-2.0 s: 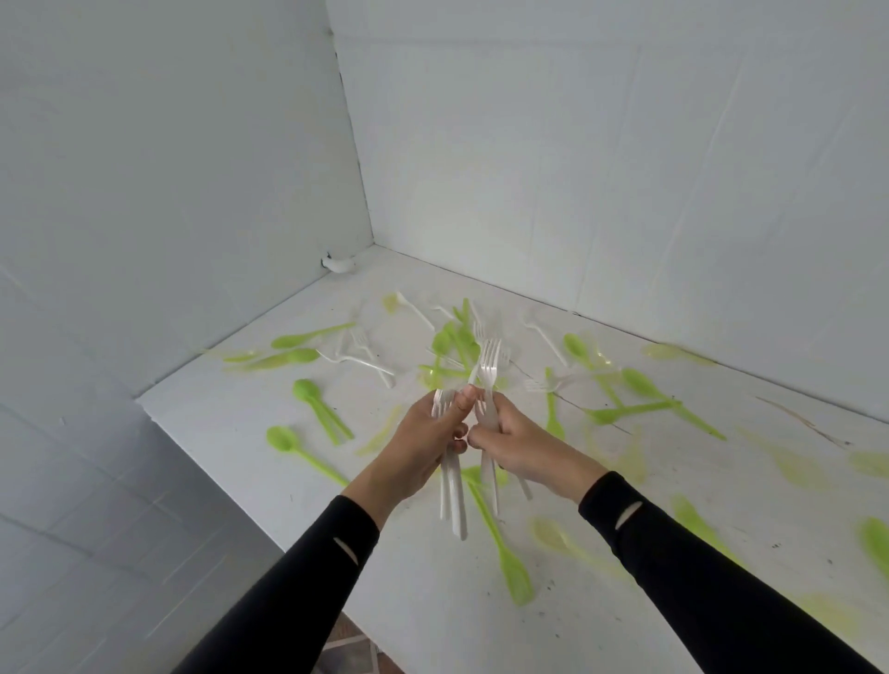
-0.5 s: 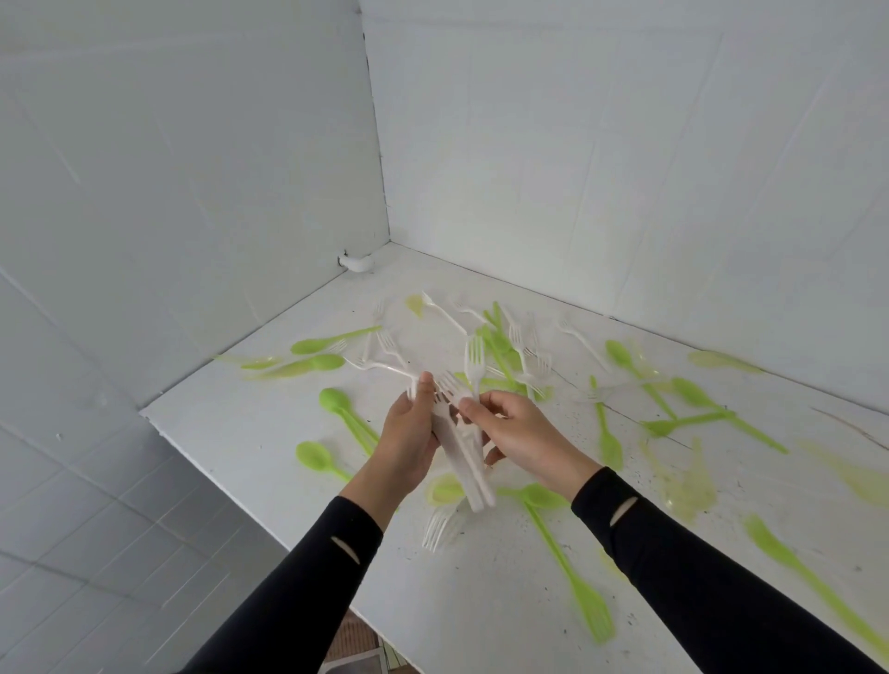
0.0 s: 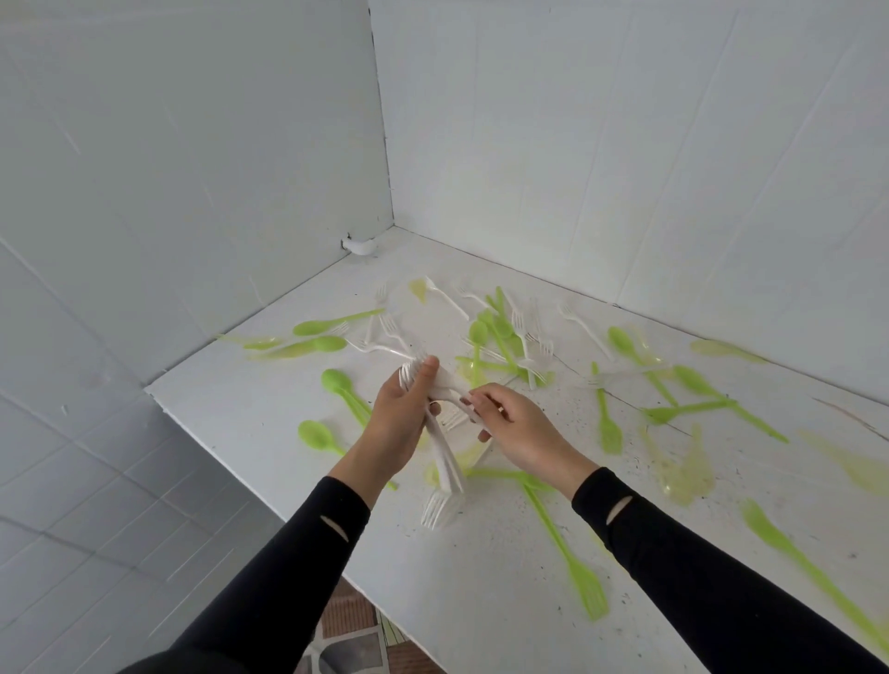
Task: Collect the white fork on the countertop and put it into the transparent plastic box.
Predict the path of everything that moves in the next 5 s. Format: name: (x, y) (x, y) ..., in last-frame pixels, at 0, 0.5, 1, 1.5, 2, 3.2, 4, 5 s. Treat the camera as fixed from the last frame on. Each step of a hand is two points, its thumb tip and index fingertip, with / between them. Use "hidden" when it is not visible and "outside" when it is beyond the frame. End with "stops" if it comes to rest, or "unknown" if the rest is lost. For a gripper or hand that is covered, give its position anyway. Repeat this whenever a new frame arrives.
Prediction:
bunch of white plastic forks: (439, 436) (397, 433) (408, 399) (447, 372) (484, 364) (520, 384) (508, 383) (496, 305)
left hand: (434, 358)/(437, 381) (380, 368)/(390, 376) (417, 315)/(423, 328) (467, 395)/(451, 383) (489, 375)/(487, 372) (518, 312)/(530, 335) (525, 322)/(518, 329) (554, 334)/(565, 333)
right hand: (474, 393)/(463, 403) (465, 435)/(445, 433) (450, 467)/(441, 463) (583, 381)/(572, 364) (589, 352)/(594, 342) (525, 348)/(539, 377) (518, 347)/(536, 382) (593, 331)/(601, 332)

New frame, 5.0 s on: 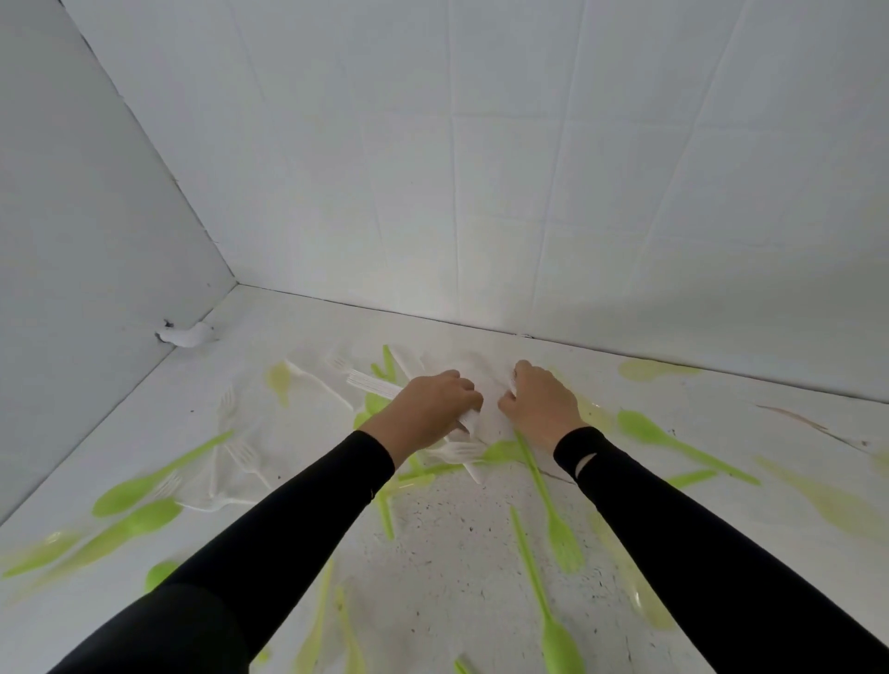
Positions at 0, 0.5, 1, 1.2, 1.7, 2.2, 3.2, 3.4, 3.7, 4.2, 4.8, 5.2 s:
bunch of white plastic forks: (382, 388) (352, 333) (307, 389) (320, 382) (310, 391) (271, 386) (481, 422) (531, 441) outside hidden hidden outside
small bunch of white plastic forks: (508, 386) (468, 403) (484, 414) (531, 355) (445, 412) (537, 458) (738, 601) (815, 616) outside hidden hidden hidden
left hand: (464, 408)/(477, 400) (356, 282)/(358, 278) (335, 350)/(326, 347) (346, 357)/(318, 351) (341, 355)/(322, 353) (291, 304)/(277, 308) (467, 416)/(474, 412) (560, 393)/(566, 392) outside unknown
right hand: (509, 390)/(518, 389) (456, 422)/(470, 415) (486, 433)/(515, 421) (490, 369)/(499, 375) (426, 416)/(453, 413) (515, 428)/(527, 428) (722, 583)/(740, 623) (761, 546)/(769, 598) outside unknown

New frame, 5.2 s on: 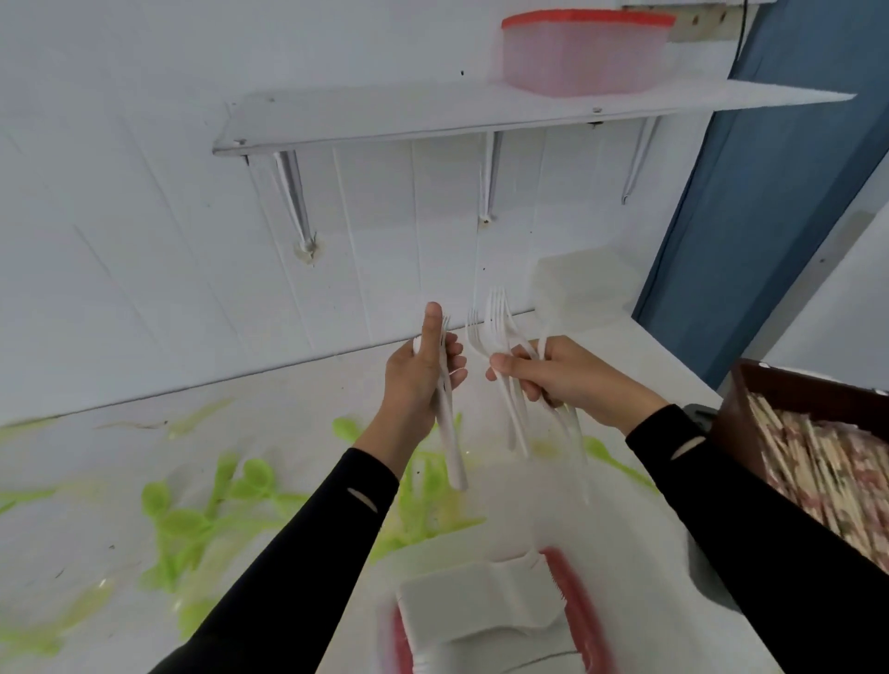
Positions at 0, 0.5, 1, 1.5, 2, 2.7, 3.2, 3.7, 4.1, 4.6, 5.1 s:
bunch of white plastic forks: (446, 410) (510, 399) (515, 406) (528, 406) (510, 417) (475, 391) (528, 419) (522, 413) (525, 408) (511, 414) (496, 403)
small bunch of white plastic forks: (521, 375) (548, 380) (572, 391) (583, 401) (564, 399) (592, 413) (571, 384) (568, 401) hidden hidden hidden
left hand: (438, 305)/(457, 343) (507, 343)/(517, 367) (498, 362)/(495, 355) (518, 346)/(528, 369) (537, 366)/(518, 372) (443, 349)/(446, 351) (545, 365)/(549, 387) (539, 374)/(535, 377) (524, 364)/(525, 374) (500, 350)/(505, 362) (456, 341)/(462, 375)
right hand: (493, 354)/(503, 389) (514, 367)/(539, 401) (528, 360)/(542, 390) (530, 366)/(540, 400) (516, 387)/(538, 417) (541, 364)/(541, 381) (532, 344)/(535, 365) (551, 373)/(553, 371) (527, 361)/(521, 364) (511, 394)/(496, 362) (508, 391)/(496, 366)

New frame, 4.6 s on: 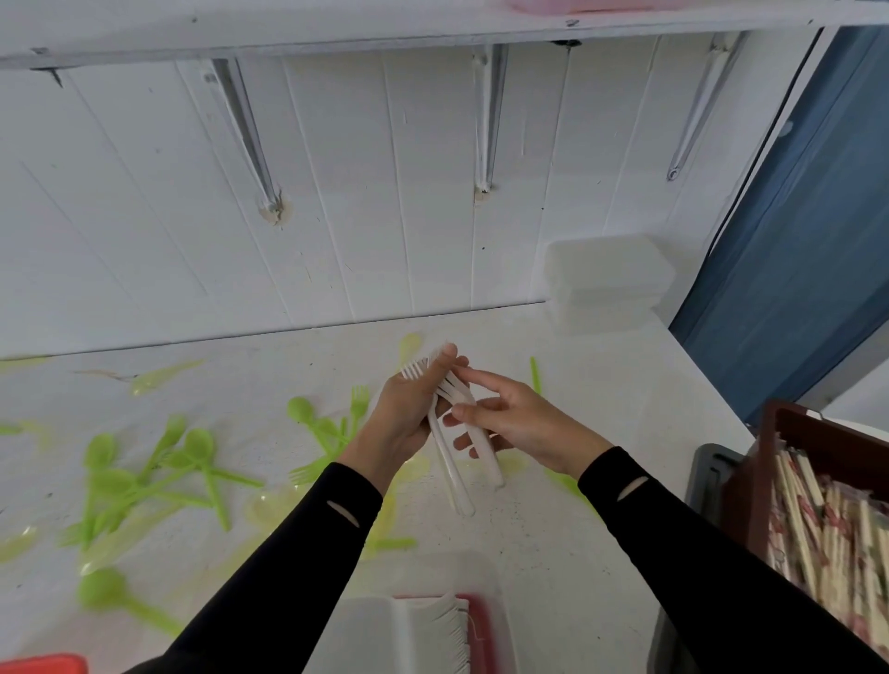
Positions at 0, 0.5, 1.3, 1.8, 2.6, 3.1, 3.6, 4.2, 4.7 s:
bunch of white plastic forks: (454, 428) (439, 412) (453, 426) (468, 406) (452, 378) (383, 431) outside outside outside
left hand: (454, 349)/(463, 364) (408, 332)/(408, 373) (429, 350)/(443, 367) (441, 343)/(456, 355) (458, 373)/(459, 364) (388, 439)/(391, 395) outside outside/(398, 669) (210, 587)/(223, 585)
right hand: (453, 406)/(447, 364) (451, 401)/(445, 369) (448, 418)/(442, 378) (465, 419)/(456, 360) (455, 415)/(459, 380) (442, 373)/(423, 399) (427, 435)/(427, 447) (428, 451)/(426, 455) (270, 483)/(256, 484)

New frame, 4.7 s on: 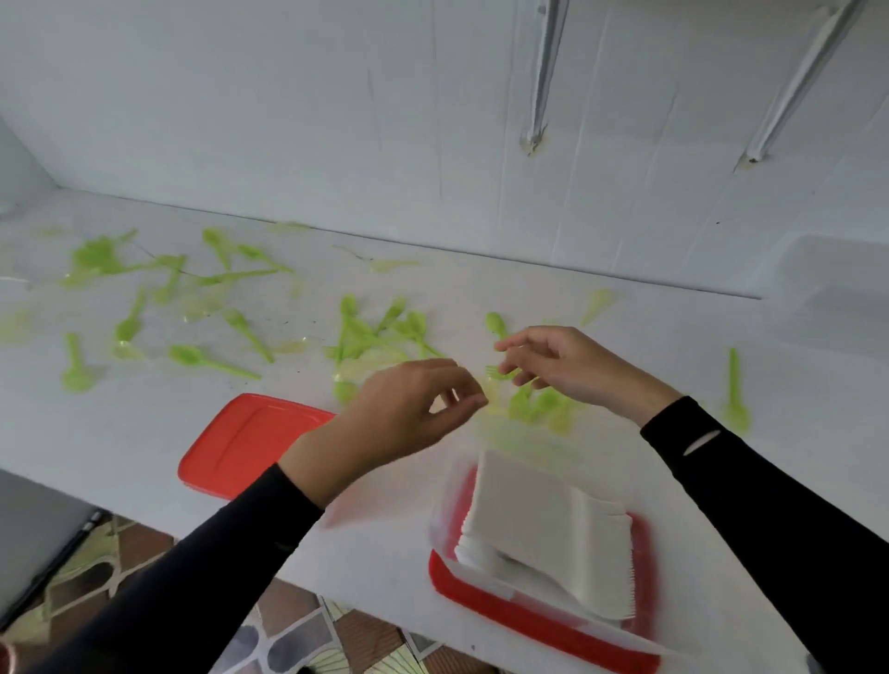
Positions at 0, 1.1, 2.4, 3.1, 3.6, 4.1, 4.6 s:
few white plastic forks: hidden outside outside (14, 190) (17, 196) (105, 335) (352, 384)
left hand: (483, 397)/(478, 404) outside outside (15, 195)/(21, 196) (113, 217)/(118, 194) (270, 267)/(288, 287) (481, 306)/(492, 342)
right hand: (509, 352)/(495, 351) (27, 313)/(18, 320) (42, 241)/(55, 235) (88, 221)/(96, 222) (81, 209)/(92, 237) (210, 337)/(215, 361) (468, 411)/(475, 394)

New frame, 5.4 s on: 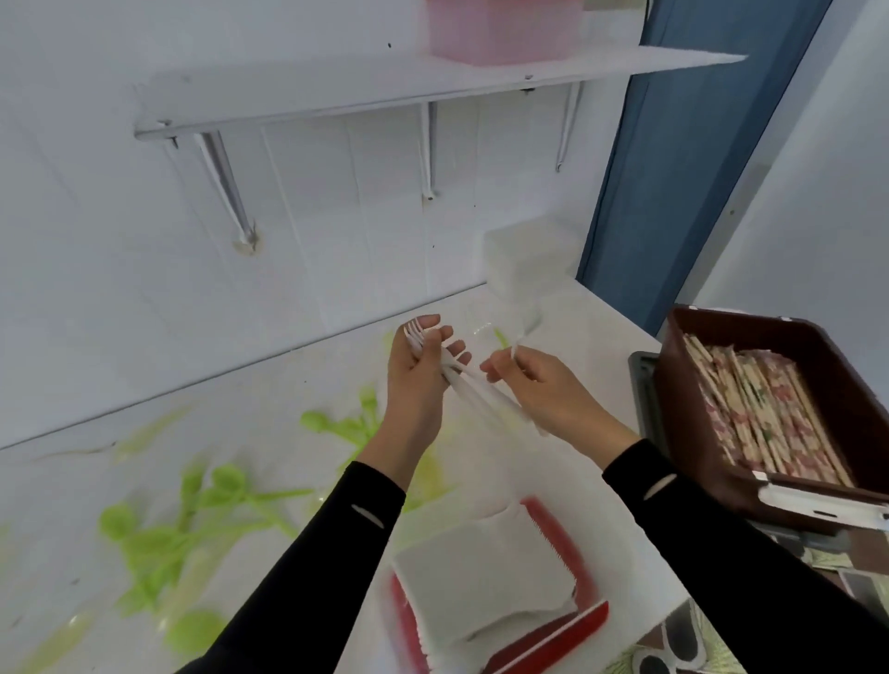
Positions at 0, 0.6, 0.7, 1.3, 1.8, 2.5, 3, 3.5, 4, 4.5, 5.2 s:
few white plastic forks: (463, 372) (463, 372) (454, 376) (459, 373) (445, 373) (511, 423) (553, 605) (546, 613) (561, 605) (552, 607) (541, 592)
left hand: (437, 331)/(441, 324) (444, 333)/(446, 346) (438, 342)/(438, 349) (414, 329)/(433, 349) (422, 343)/(432, 348) (519, 421)/(526, 393) (548, 595)/(554, 577) (547, 609)/(541, 589) (563, 598)/(562, 594) (545, 610)/(548, 595) (556, 609)/(568, 556)
right hand: (497, 349)/(481, 370) (473, 360)/(503, 377) (468, 365)/(493, 387) (479, 359)/(479, 363) (464, 386)/(460, 376) (465, 381)/(456, 391) (468, 394)/(461, 399) (467, 399)/(457, 404) (467, 402)/(459, 409) (468, 407)/(461, 413) (465, 416)/(459, 422)

